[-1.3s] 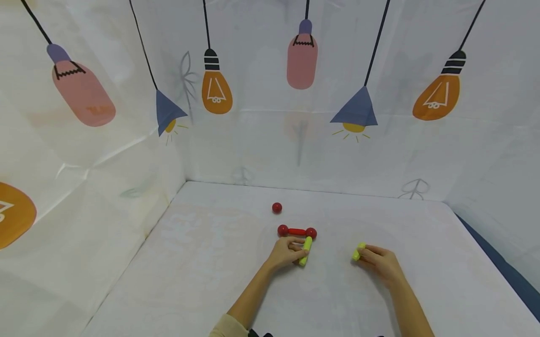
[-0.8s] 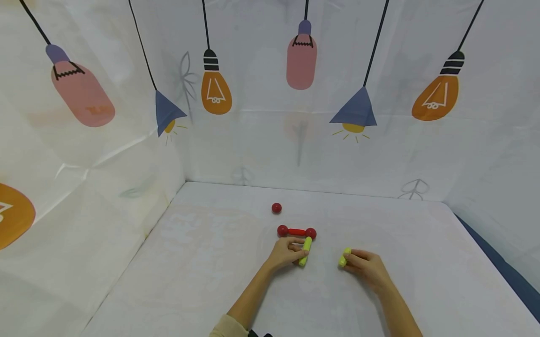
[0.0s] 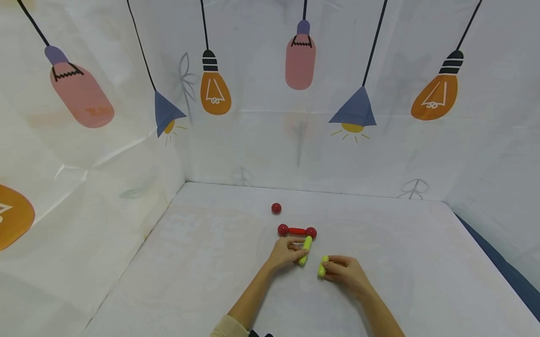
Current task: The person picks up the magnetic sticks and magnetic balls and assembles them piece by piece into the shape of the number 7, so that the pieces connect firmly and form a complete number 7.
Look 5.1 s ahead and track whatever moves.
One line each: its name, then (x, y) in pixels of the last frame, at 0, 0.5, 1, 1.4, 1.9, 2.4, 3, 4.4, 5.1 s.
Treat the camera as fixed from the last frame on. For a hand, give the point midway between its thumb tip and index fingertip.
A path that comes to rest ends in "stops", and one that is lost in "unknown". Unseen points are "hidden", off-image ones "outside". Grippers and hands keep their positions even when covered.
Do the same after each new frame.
yellow-green magnetic stick: (323, 267) (314, 270) (303, 273) (299, 275) (297, 273) (297, 274) (318, 264) (321, 257) (328, 257)
right hand: (327, 265) (317, 268) (307, 271) (301, 273) (298, 273) (299, 273) (322, 259) (328, 259) (331, 259)

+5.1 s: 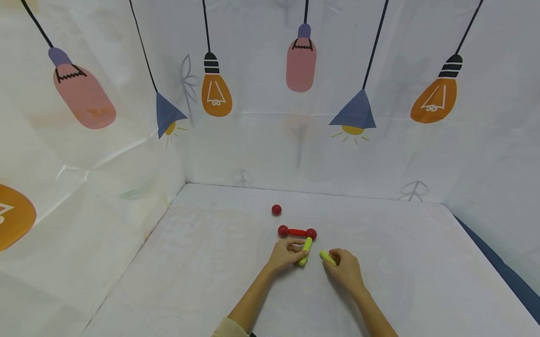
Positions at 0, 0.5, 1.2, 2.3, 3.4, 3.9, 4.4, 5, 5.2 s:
yellow-green magnetic stick: (328, 258) (329, 258) (324, 257) (326, 255) (302, 273) (295, 276) (297, 273) stops
left hand: (308, 251) (307, 251) (308, 252) (308, 252) (308, 251) (307, 250) (308, 251) (306, 250) (299, 246)
right hand: (331, 261) (331, 263) (329, 260) (329, 256) (301, 276) (295, 277) (298, 274) stops

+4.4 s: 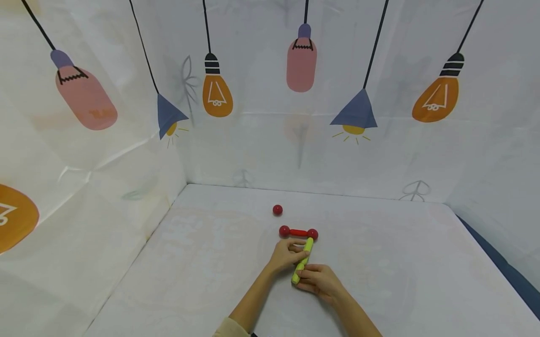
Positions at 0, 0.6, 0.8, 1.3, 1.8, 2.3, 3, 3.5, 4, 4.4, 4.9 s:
red magnetic ball: (278, 210) (278, 210) (278, 210) (278, 210) (278, 210) (278, 209) (273, 209) (269, 222) (275, 244) (284, 259) (288, 267)
left hand: (309, 251) (307, 250) (300, 246) (274, 222) (273, 207) (279, 208) (275, 210) (270, 221) (276, 246) (285, 261) (291, 270)
right hand: (299, 274) (300, 272) (300, 272) (301, 271) (301, 271) (301, 270) (301, 270) (301, 270) (301, 270) (302, 267) (302, 263)

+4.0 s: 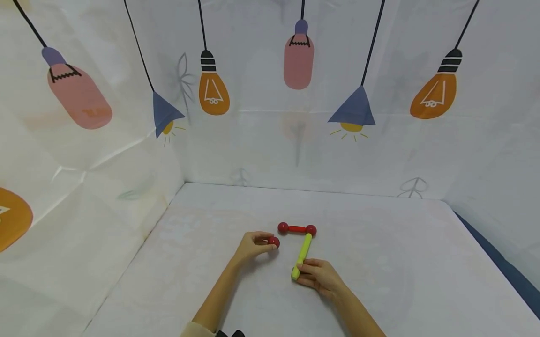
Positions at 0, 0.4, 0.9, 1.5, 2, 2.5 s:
red magnetic ball: (273, 242) (282, 257) (287, 266) (291, 273) (293, 275) (294, 276)
left hand: (275, 244) (284, 259) (290, 268) (292, 276) stops

